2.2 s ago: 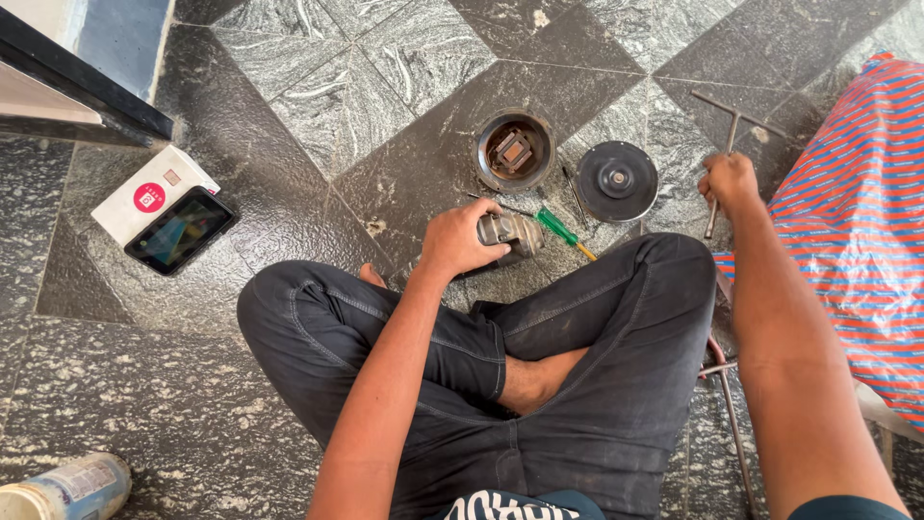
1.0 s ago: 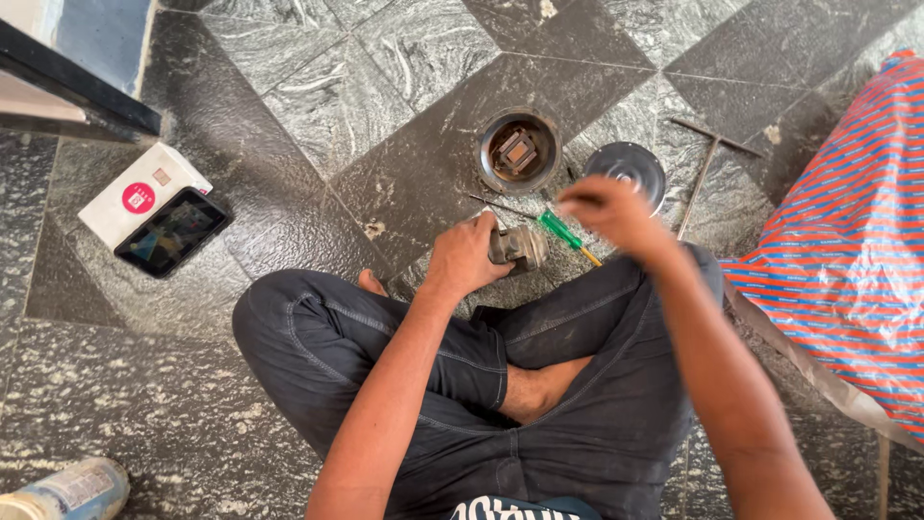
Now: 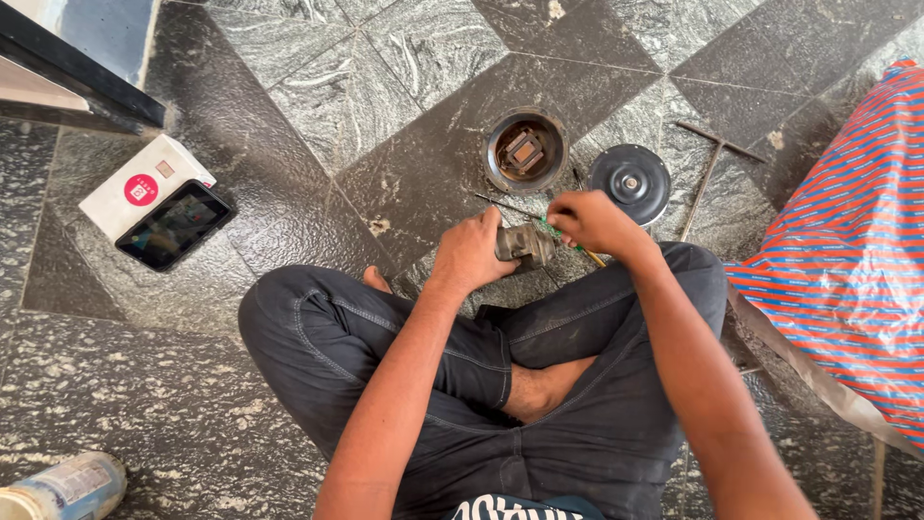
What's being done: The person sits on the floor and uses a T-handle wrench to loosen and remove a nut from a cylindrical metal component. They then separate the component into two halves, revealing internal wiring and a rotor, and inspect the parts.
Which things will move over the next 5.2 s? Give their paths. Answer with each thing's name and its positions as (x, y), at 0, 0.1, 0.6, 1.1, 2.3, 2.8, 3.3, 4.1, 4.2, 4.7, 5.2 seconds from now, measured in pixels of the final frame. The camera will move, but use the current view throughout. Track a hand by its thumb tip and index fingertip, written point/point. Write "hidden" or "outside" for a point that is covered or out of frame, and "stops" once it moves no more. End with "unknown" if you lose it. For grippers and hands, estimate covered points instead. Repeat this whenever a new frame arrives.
grey cast metal housing: (528, 243) (528, 242) (514, 239) (524, 239) (509, 231) (510, 231) (509, 232) (512, 232) stops
left hand: (514, 264)/(493, 222) (512, 264)/(493, 225) (511, 263)/(490, 222) (508, 260)/(493, 218) (493, 255)/(485, 214) (471, 268)/(467, 219) (475, 262)/(464, 222) (469, 280)/(466, 217) (468, 277)/(465, 217) (468, 280)/(471, 222) (464, 284)/(471, 230)
right hand: (547, 217)/(547, 219) (543, 216)/(543, 215) (518, 268)/(513, 252) (544, 239)/(546, 227) (498, 252)/(492, 209) (505, 252)/(496, 207) (486, 259)/(492, 207) (489, 258)/(499, 209) (490, 259)/(501, 210) (493, 261)/(500, 210) (497, 267)/(505, 215)

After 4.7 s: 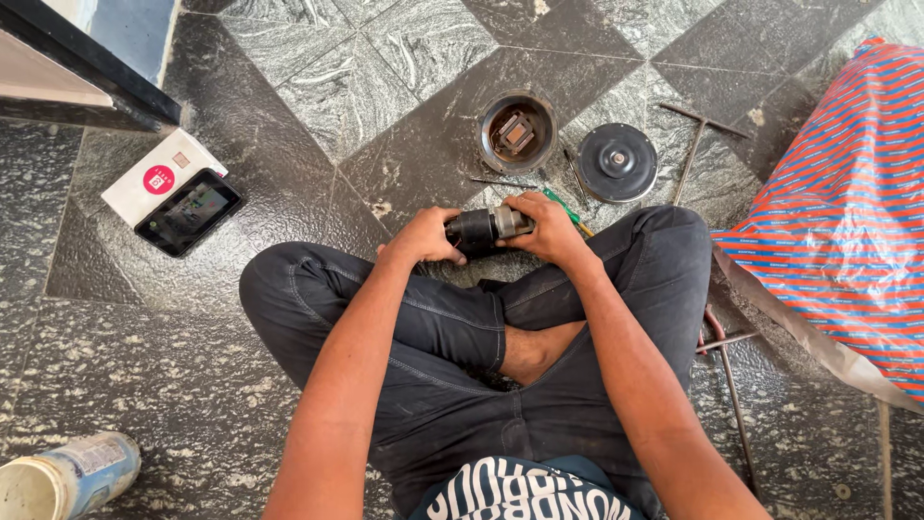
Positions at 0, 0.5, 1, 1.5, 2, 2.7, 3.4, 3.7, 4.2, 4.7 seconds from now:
grey cast metal housing: (511, 221) (513, 224) (529, 222) (533, 217) (549, 212) (571, 242) (536, 250) (536, 259) (540, 258) (541, 253)
planetary gear and pinion shaft assembly: hidden hidden hidden hidden (532, 215) (550, 238) (518, 256) (525, 256) stops
small metal solenoid plunger: hidden hidden hidden hidden hidden (600, 224) (564, 234) hidden hidden hidden
left hand: (469, 267)/(470, 213) (465, 271)/(470, 221) (463, 267)/(464, 224) (468, 263)/(468, 232) (473, 247)/(465, 207) (486, 255)/(475, 179) (528, 283)/(511, 230) (526, 286)/(515, 230) (533, 285)/(522, 229) (535, 279)/(521, 225)
right hand: (492, 244)/(497, 194) (496, 249)/(501, 200) (511, 245)/(518, 196) (514, 241)/(524, 193) (528, 225)/(553, 181) (579, 248)/(585, 212) (547, 264)/(565, 207) (554, 269)/(544, 227) (562, 268)/(547, 229) (559, 262)/(545, 221)

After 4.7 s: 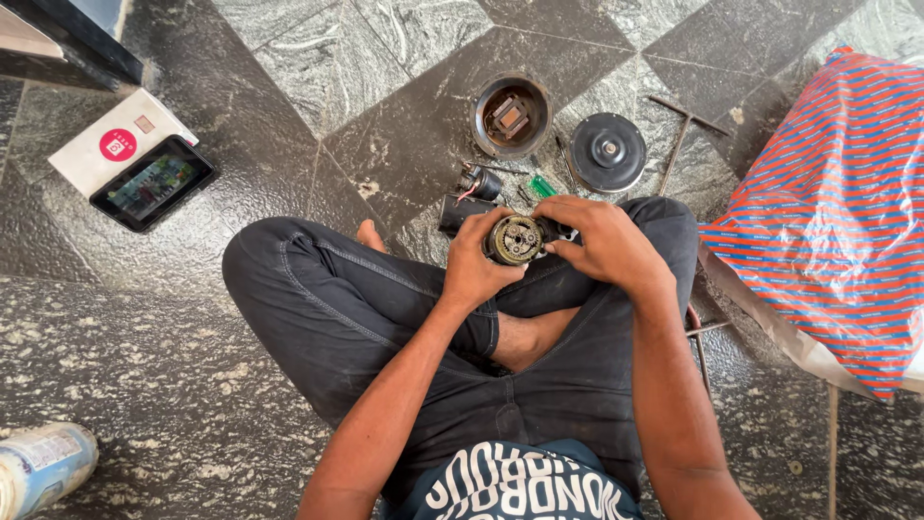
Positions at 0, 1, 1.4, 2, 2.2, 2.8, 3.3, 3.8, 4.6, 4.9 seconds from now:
grey cast metal housing: (530, 240) (523, 223) (522, 222) (522, 222) (524, 224) (523, 222) (523, 222) (519, 222) (526, 228) (521, 218)
planetary gear and pinion shaft assembly: (517, 238) (503, 228) (502, 227) (503, 228) (504, 230) (503, 229) (503, 228) (500, 226) (513, 231) (501, 221)
small metal solenoid plunger: hidden (549, 203) (546, 203) (546, 209) (548, 212) (548, 209) (548, 207) (541, 203) (559, 209) (606, 188)
left hand: (522, 266)/(509, 211) (517, 252)/(496, 204) (516, 252)/(494, 202) (510, 254)/(493, 203) (514, 255)/(495, 204) (519, 248)/(495, 201) (518, 251)/(495, 201) (509, 252)/(488, 200) (520, 255)/(503, 202) (520, 246)/(492, 197)
right hand: (549, 249)/(537, 208) (536, 213)/(540, 195) (538, 205)/(550, 169) (526, 233)/(541, 200) (524, 234)/(539, 199) (519, 232)/(541, 191) (518, 232)/(540, 191) (546, 223)/(562, 191) (548, 217)/(560, 200) (582, 180)/(592, 169)

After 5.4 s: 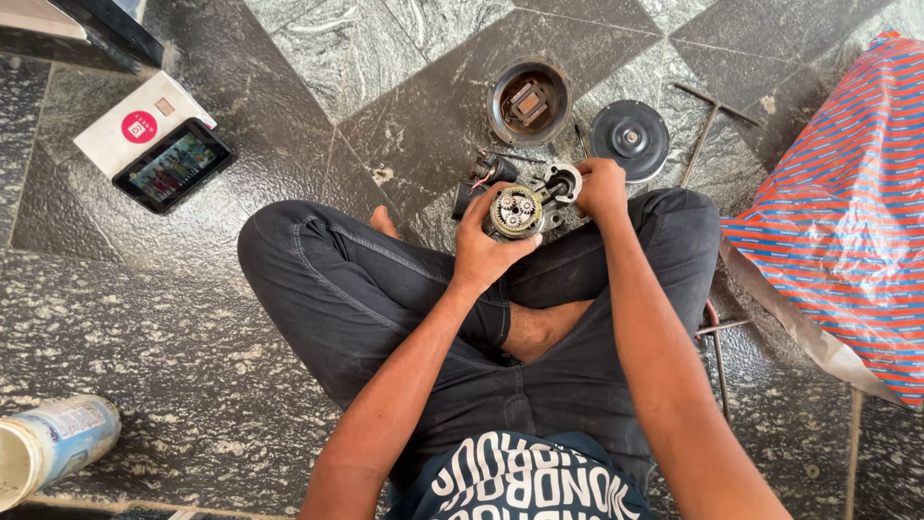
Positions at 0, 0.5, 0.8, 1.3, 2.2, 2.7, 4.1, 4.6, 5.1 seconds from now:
grey cast metal housing: (539, 205) (542, 206) (541, 206) (544, 217) (543, 219) (540, 219) (542, 219) (540, 217) (515, 225)
right hand: (561, 171)/(565, 164) (545, 192)/(547, 169) (586, 175)/(561, 166) (565, 198)/(552, 191) (562, 200)/(548, 191) (561, 199)/(547, 191) (561, 199)/(549, 193) (560, 195)/(552, 184) (533, 252)/(529, 189)

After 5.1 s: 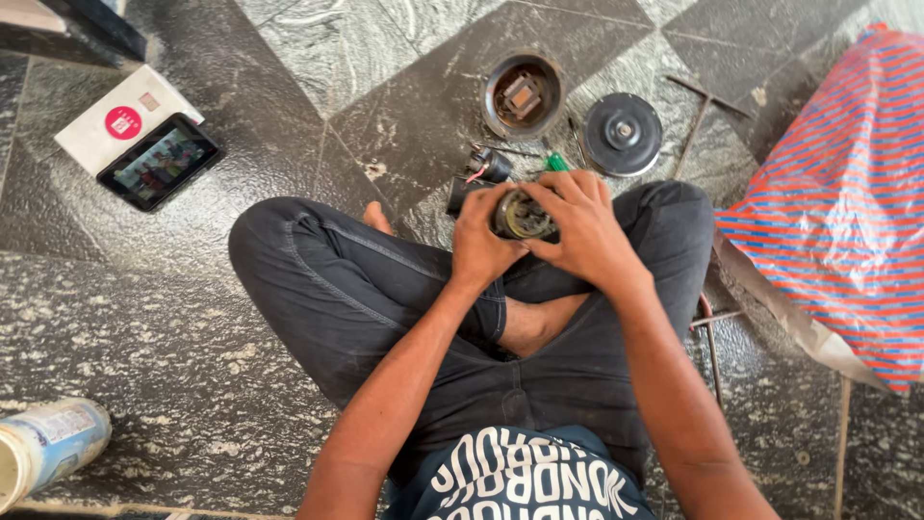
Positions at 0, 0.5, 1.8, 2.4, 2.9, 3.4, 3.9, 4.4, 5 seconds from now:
grey cast metal housing: (510, 220) (507, 217) (510, 218) (531, 200) (418, 104) (424, 129) (422, 124) (432, 136) (432, 136)
planetary gear and pinion shaft assembly: (527, 214) (531, 211) (538, 218) (654, 176) (590, 201) (581, 205) (585, 191) (559, 219) (543, 208)
left hand: (529, 243)/(511, 185) (530, 234)/(513, 180) (532, 242)/(519, 184) (532, 231)/(513, 174) (443, 128)/(396, 101) (445, 127)/(412, 124) (444, 132)/(387, 135) (532, 229)/(546, 249) (520, 216)/(529, 250)
right hand: (528, 246)/(523, 183) (542, 239)/(514, 182) (544, 253)/(523, 185) (676, 179)/(695, 134) (622, 192)/(622, 171) (603, 191)/(608, 166) (605, 176)/(617, 145) (581, 202)/(578, 183) (556, 198)/(557, 183)

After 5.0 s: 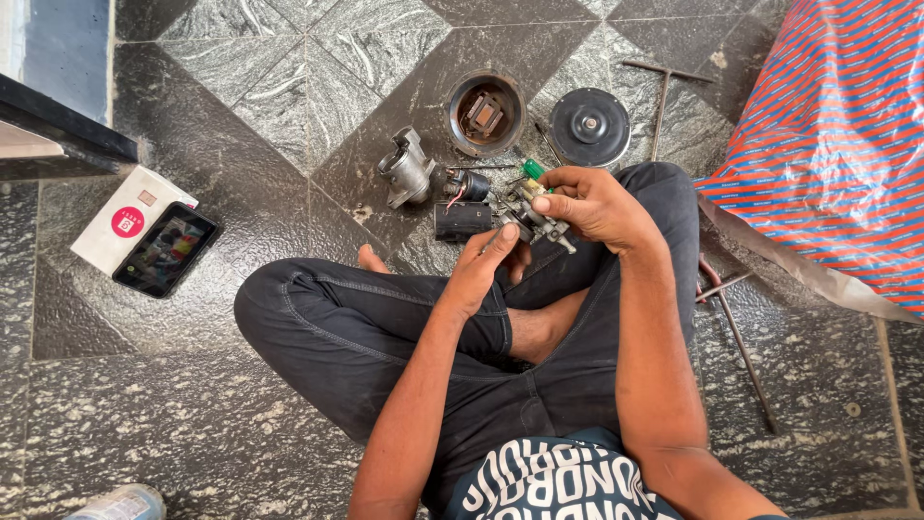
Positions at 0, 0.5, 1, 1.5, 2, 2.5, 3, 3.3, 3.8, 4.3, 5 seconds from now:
left hand: (506, 226)/(525, 257) (495, 215)/(528, 237) (490, 214)/(520, 243) (493, 216)/(522, 243) (498, 217)/(512, 238) (506, 220)/(521, 219) (507, 222)/(516, 216) (533, 243)/(514, 208) (534, 244)/(510, 209) (534, 241)/(510, 206) (534, 234)/(507, 201)
right hand: (538, 202)/(538, 186) (555, 184)/(551, 177) (538, 200)/(537, 183) (538, 211)/(533, 185) (535, 212)/(536, 177) (539, 203)/(542, 176) (531, 205)/(534, 173) (521, 237)/(526, 180) stops

